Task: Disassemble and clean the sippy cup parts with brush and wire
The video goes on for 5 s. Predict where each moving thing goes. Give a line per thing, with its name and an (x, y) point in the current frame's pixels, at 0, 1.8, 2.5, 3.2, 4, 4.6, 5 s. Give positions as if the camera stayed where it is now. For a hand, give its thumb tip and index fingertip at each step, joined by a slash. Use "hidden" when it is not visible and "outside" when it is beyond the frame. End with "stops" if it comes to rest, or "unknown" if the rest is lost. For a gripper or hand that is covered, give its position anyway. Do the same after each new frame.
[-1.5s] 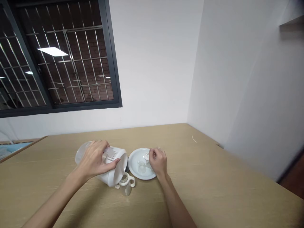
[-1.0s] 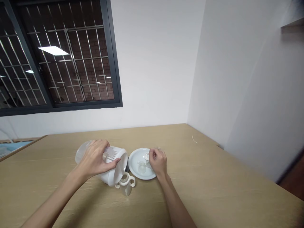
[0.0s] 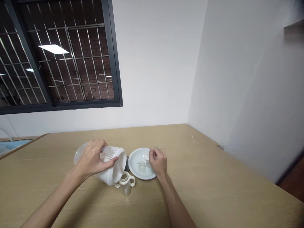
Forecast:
translucent pitcher with white lid: (100, 164) hidden (111, 152) (133, 146) (121, 154) (128, 144) (138, 150)
right hand: (152, 150)/(152, 157) (174, 152)/(175, 160) (173, 152)/(173, 159) (172, 153)/(173, 159) (170, 153)/(173, 159) stops

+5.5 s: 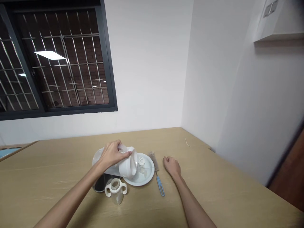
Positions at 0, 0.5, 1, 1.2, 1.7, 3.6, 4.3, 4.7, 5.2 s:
translucent pitcher with white lid: (114, 163) (113, 151) (128, 150) (129, 158) (115, 158) hidden (70, 172) stops
bottle brush with blue handle: (157, 174) (157, 174) (157, 174) (157, 174) (157, 174) (157, 174) (158, 175) (160, 169) (162, 153)
left hand: (130, 151)/(121, 150) (126, 139)/(117, 140) (142, 141)/(133, 140) (144, 149)/(135, 146) (130, 146)/(121, 146) unknown
right hand: (164, 159)/(166, 161) (164, 159)/(166, 162) (164, 160)/(166, 161) (164, 160)/(166, 161) (164, 160)/(166, 161) (163, 158)/(166, 165) (156, 183)/(165, 187) (160, 173)/(162, 177) (161, 157)/(164, 164)

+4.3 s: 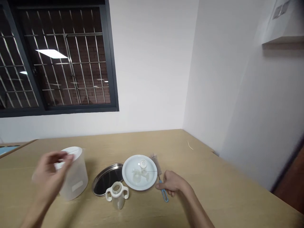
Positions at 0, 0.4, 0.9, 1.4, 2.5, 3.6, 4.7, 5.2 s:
bottle brush with blue handle: (160, 179) (163, 172) (165, 156) (149, 155) (138, 171) (138, 169) (136, 172) (136, 172)
clear plastic cup cap: (137, 178) (137, 177) (136, 177) (118, 164) (113, 172) (109, 168) stops
left hand: (73, 157)/(63, 156) (136, 181)/(138, 165) (136, 182)/(139, 172) (119, 168)/(117, 161) (117, 174)/(113, 168) (109, 169)/(109, 160) (111, 171)/(112, 163) (112, 173)/(109, 163)
right hand: (159, 187)/(168, 192) (162, 177)/(165, 182) (164, 160)/(168, 167) (153, 162)/(152, 166) (142, 174)/(142, 180) (142, 174)/(142, 179) (140, 175)/(139, 181) (140, 177)/(139, 182)

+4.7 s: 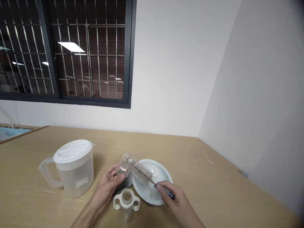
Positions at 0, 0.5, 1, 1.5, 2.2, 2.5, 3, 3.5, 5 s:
bottle brush with blue handle: (149, 179) (150, 180) (151, 178) (151, 177) (147, 185) (147, 187) (147, 185) stops
left hand: (124, 174)/(123, 163) (123, 176)/(120, 163) (122, 176)/(121, 163) (122, 173)/(118, 162) (115, 175)/(121, 166) (115, 178)/(123, 169) (116, 178)/(123, 170) stops
right hand: (158, 186)/(155, 192) (158, 187)/(155, 193) (159, 186)/(156, 192) (159, 185)/(157, 192) (157, 191)/(154, 196) (155, 192)/(153, 200) (158, 192)/(153, 191) (158, 193)/(151, 185) (159, 192)/(151, 183)

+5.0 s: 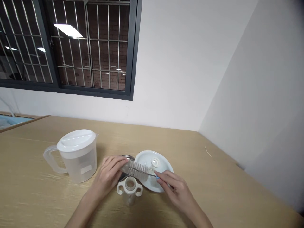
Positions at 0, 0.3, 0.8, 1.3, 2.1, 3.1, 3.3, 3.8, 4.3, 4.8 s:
bottle brush with blue handle: (147, 174) (147, 173) (147, 172) (148, 173) (149, 172) (150, 169) (155, 164) (159, 160) (173, 152) (180, 150)
clear plastic cup cap: (126, 167) (126, 166) (125, 166) (126, 167) (126, 165) (118, 163) (112, 162) (112, 169) (115, 173) (117, 174)
left hand: (120, 167)/(127, 161) (120, 167)/(127, 161) (120, 167)/(127, 161) (121, 168)/(128, 162) (119, 166)/(126, 160) (115, 165)/(122, 157) (111, 164)/(114, 153) (113, 169)/(112, 162) (118, 163)/(117, 157) (145, 157)/(141, 158)
right hand: (161, 180)/(153, 172) (162, 179)/(156, 171) (161, 180)/(156, 174) (161, 179)/(157, 174) (163, 178)/(157, 173) (164, 176)/(160, 171) (167, 172)/(164, 167) (169, 169)/(167, 164) (180, 161)/(180, 160) (186, 159)/(184, 159)

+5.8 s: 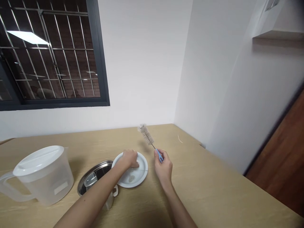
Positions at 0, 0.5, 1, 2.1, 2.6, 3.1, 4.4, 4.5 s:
bottle brush with blue handle: (152, 144) (151, 145) (151, 145) (131, 160) (130, 160) (129, 161) (126, 167) (126, 167)
white screw collar ring: (135, 160) (135, 160) (134, 160) (107, 158) (103, 165) (102, 166) (97, 165) (99, 166)
left hand: (137, 161)/(136, 157) (138, 163)/(136, 158) (139, 166)/(135, 158) (107, 165)/(104, 153) (102, 172)/(99, 158) (101, 173)/(97, 159) stops
right hand: (156, 150)/(156, 150) (155, 151)/(155, 150) (155, 151)/(156, 151) (139, 164)/(137, 162) (137, 165)/(136, 163) (136, 166)/(136, 164) (134, 171)/(133, 169) (134, 171)/(132, 168)

